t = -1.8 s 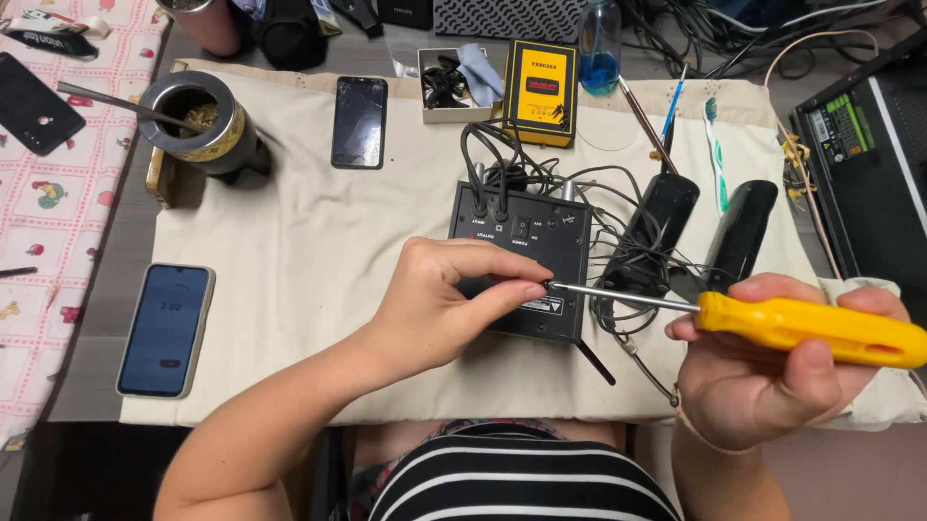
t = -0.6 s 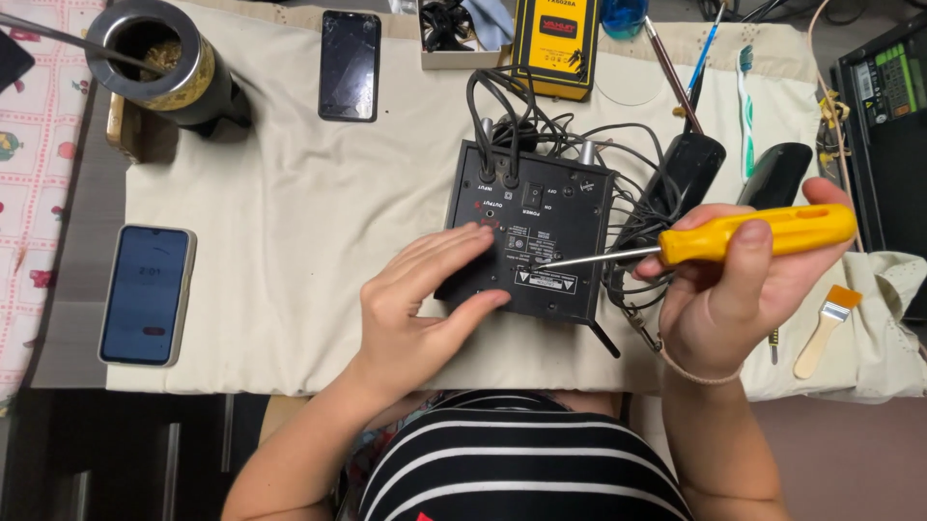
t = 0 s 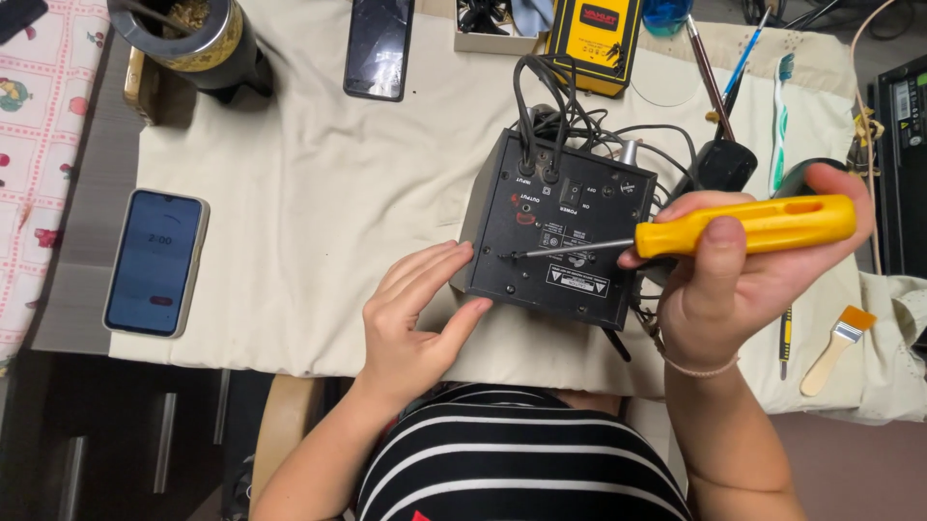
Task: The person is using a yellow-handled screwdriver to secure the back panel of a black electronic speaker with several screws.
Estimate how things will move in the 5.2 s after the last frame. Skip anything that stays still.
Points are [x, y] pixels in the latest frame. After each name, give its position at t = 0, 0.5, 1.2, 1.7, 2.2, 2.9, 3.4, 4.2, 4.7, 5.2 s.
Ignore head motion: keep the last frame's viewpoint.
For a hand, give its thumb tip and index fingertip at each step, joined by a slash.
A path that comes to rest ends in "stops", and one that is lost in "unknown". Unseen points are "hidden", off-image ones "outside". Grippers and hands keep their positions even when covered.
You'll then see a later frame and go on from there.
yellow-handled screwdriver: [681, 236] [636, 226] [530, 208] [527, 212] [548, 221] [521, 230] [533, 220] [542, 230] [565, 203] [561, 230]
black speaker box: [559, 234] [551, 233] [526, 300] [526, 300] [526, 300] [526, 300] [526, 300] [494, 269] [532, 263] [530, 270]
small black screw: [510, 256] [492, 250] hidden hidden hidden hidden hidden [461, 243] [494, 254] [497, 256]
left hand: [487, 294]/[468, 255] [487, 294]/[468, 257] [499, 238]/[514, 225] [489, 248]/[512, 230] [493, 257]/[517, 226] [492, 256]/[508, 239] [488, 252]/[503, 227] [491, 281]/[444, 213] [542, 299]/[470, 225] [546, 308]/[471, 224]
right hand: [727, 207]/[795, 178] [665, 208]/[796, 151] [575, 206]/[583, 76] [539, 245]/[554, 133] [501, 253]/[599, 102] [527, 269]/[528, 157] [518, 255]/[584, 153] [525, 206]/[652, 194] [597, 194]/[605, 144] [601, 231]/[623, 148]

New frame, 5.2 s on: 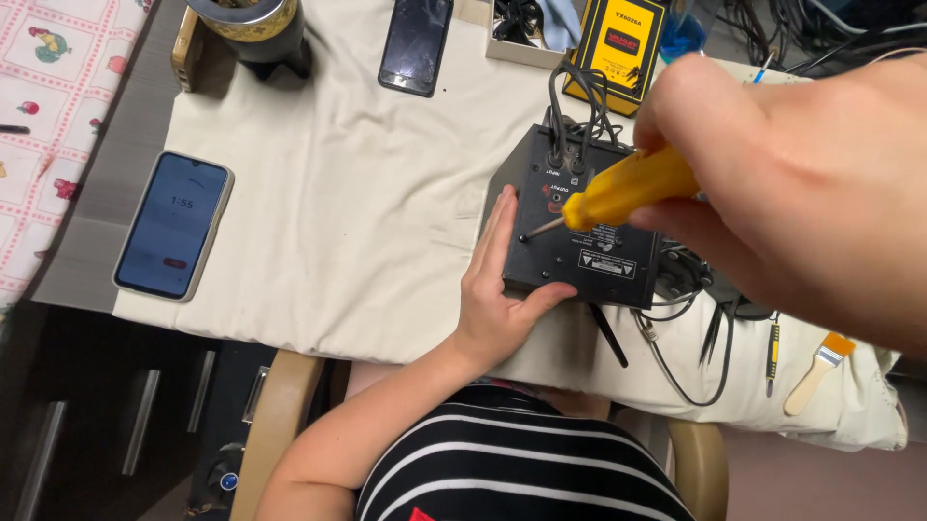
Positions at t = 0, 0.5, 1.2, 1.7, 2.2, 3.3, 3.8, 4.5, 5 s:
yellow-handled screwdriver: [608, 198] [601, 208] [598, 224] [600, 239] [601, 246] outside [731, 11] outside outside
small black screw: hidden hidden hidden hidden hidden hidden [657, 41] [664, 23] [589, 57]
left hand: [572, 286]/[508, 201] [570, 283]/[510, 203] [570, 281]/[509, 203] [566, 278]/[505, 206] [566, 278]/[505, 208] [512, 267]/[492, 211] [523, 257]/[495, 200] [490, 273]/[481, 195] [517, 119]/[481, 40]
right hand: [646, 200]/[676, 123] [623, 226]/[704, 177] [614, 249]/[696, 217] [615, 262]/[700, 242] [613, 265]/[708, 234] outside outside outside outside

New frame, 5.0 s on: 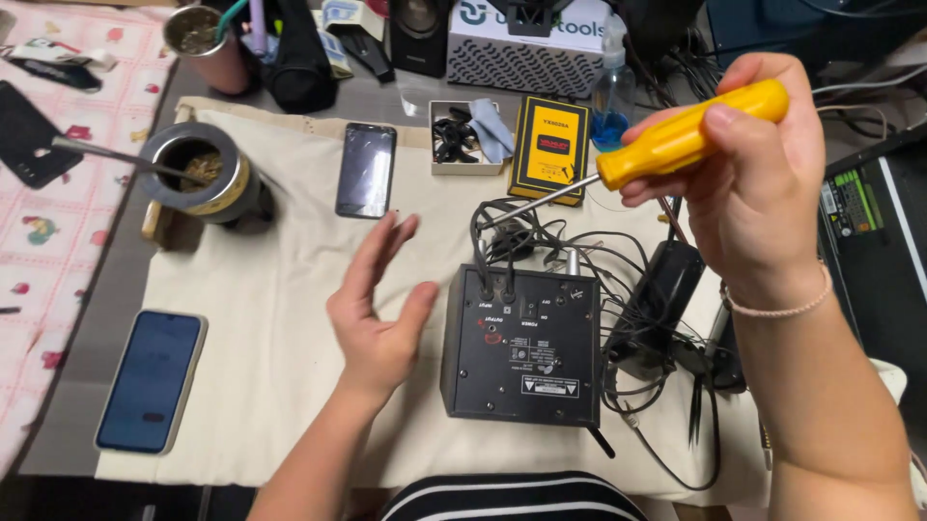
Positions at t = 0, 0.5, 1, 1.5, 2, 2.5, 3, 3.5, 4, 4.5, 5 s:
yellow-handled screwdriver: [645, 156] [639, 218] [644, 257] [672, 312] [634, 286] [629, 268] [603, 270] [608, 252] [575, 250] [568, 258] [522, 259]
small black screw: [482, 227] [454, 305] [459, 335] [484, 370] [495, 349] [505, 330] [486, 334] [482, 311] [464, 306] [462, 312] [457, 317]
left hand: [432, 280]/[389, 219] [474, 349]/[457, 281] [455, 353]/[464, 328] [477, 375]/[475, 370] [474, 364]/[478, 343] [455, 345]/[441, 295] [462, 346]/[453, 303] [461, 346]/[452, 301] [462, 347]/[451, 302] [462, 347]/[453, 303] [469, 347]/[457, 307]
right hand: [712, 110]/[731, 85] [719, 182]/[733, 145] [728, 214]/[749, 182] [733, 273]/[794, 233] [662, 239]/[728, 217] [651, 219]/[719, 206] [618, 222]/[687, 200] [621, 206]/[681, 181] [587, 203]/[658, 182] [577, 209]/[653, 189] [542, 259]/[552, 191]

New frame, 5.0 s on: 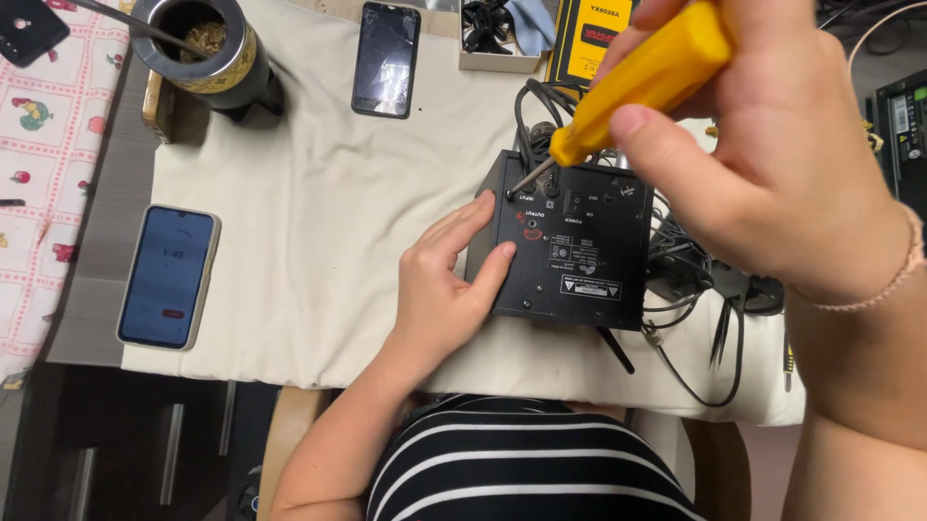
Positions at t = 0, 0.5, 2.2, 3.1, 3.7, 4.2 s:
yellow-handled screwdriver: [601, 116] [575, 106] hidden [592, 167] [560, 173] [555, 155]
small black screw: [510, 194] hidden hidden [507, 213] [495, 213] [498, 214]
left hand: [508, 246]/[496, 203] [514, 189]/[519, 176] [520, 191]/[523, 167] [545, 268]/[482, 167] stops
right hand: [628, 113]/[653, 19] [490, 138]/[579, 71] unknown

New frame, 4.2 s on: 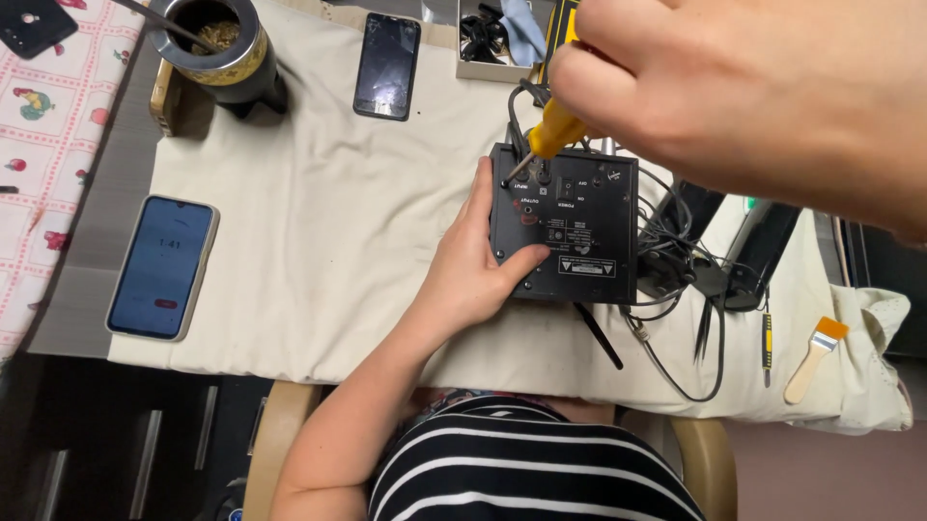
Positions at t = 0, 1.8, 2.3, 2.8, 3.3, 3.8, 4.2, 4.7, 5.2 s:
yellow-handled screwdriver: [556, 127] [570, 133] [561, 118] [558, 128] [579, 131] [565, 113] [555, 114] [605, 113] [697, 19]
left hand: [542, 250]/[485, 155] [545, 250]/[483, 163] [536, 243]/[491, 158] [521, 246]/[477, 146] [535, 248]/[493, 144] [537, 250]/[491, 147] [539, 247]/[484, 144] [539, 245]/[493, 143] [529, 225]/[491, 131]
right hand: [649, 78]/[629, 91] [562, 138]/[676, 99] [520, 73]/[454, 40] outside/[593, 67] [566, 101]/[612, 69] [575, 122]/[565, 64] [532, 129]/[552, 83] [598, 106]/[662, 58] outside

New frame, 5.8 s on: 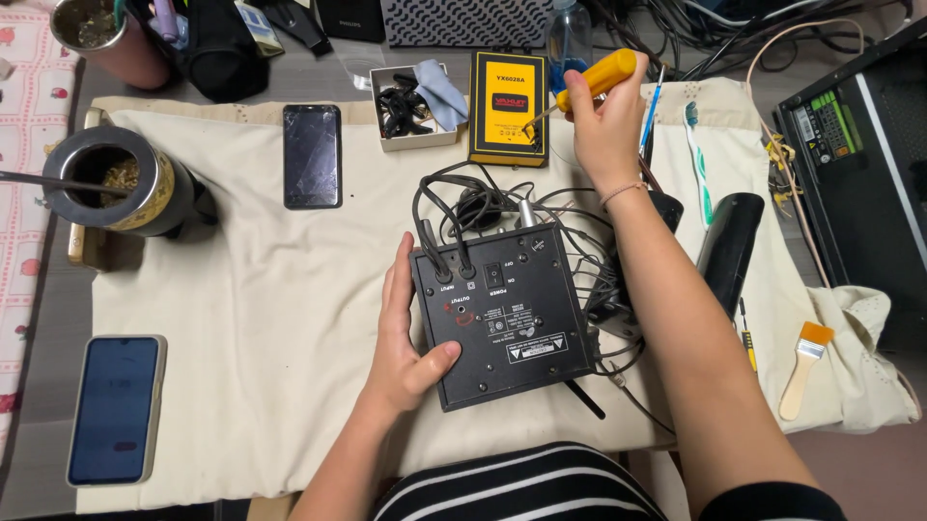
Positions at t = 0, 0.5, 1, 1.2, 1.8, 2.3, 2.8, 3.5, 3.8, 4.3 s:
yellow-handled screwdriver: [577, 91] [656, 87] [701, 235] [692, 247] [690, 268] [702, 276] [685, 307] [644, 292] [601, 240] [514, 225]
small black screw: [527, 129] [516, 128] [474, 281] [480, 290] [487, 297] [496, 309] [507, 321] [479, 342] [447, 288] [427, 272]
left hand: [453, 343]/[407, 240] [455, 276]/[400, 196] [495, 292]/[469, 245] [482, 295]/[484, 278] [482, 298]/[491, 295] [490, 309]/[500, 304] [503, 318]/[504, 312] [502, 355]/[449, 301] [430, 305]/[411, 253] [449, 302]/[418, 242]
right hand: [571, 71]/[602, 69] [706, 51]/[703, 60] [811, 232]/[774, 178] [793, 249]/[766, 188] [778, 263]/[771, 214] [791, 270]/[781, 221] [686, 284]/[752, 244] [638, 283]/[709, 247] [592, 214]/[665, 192] [473, 227]/[539, 174]

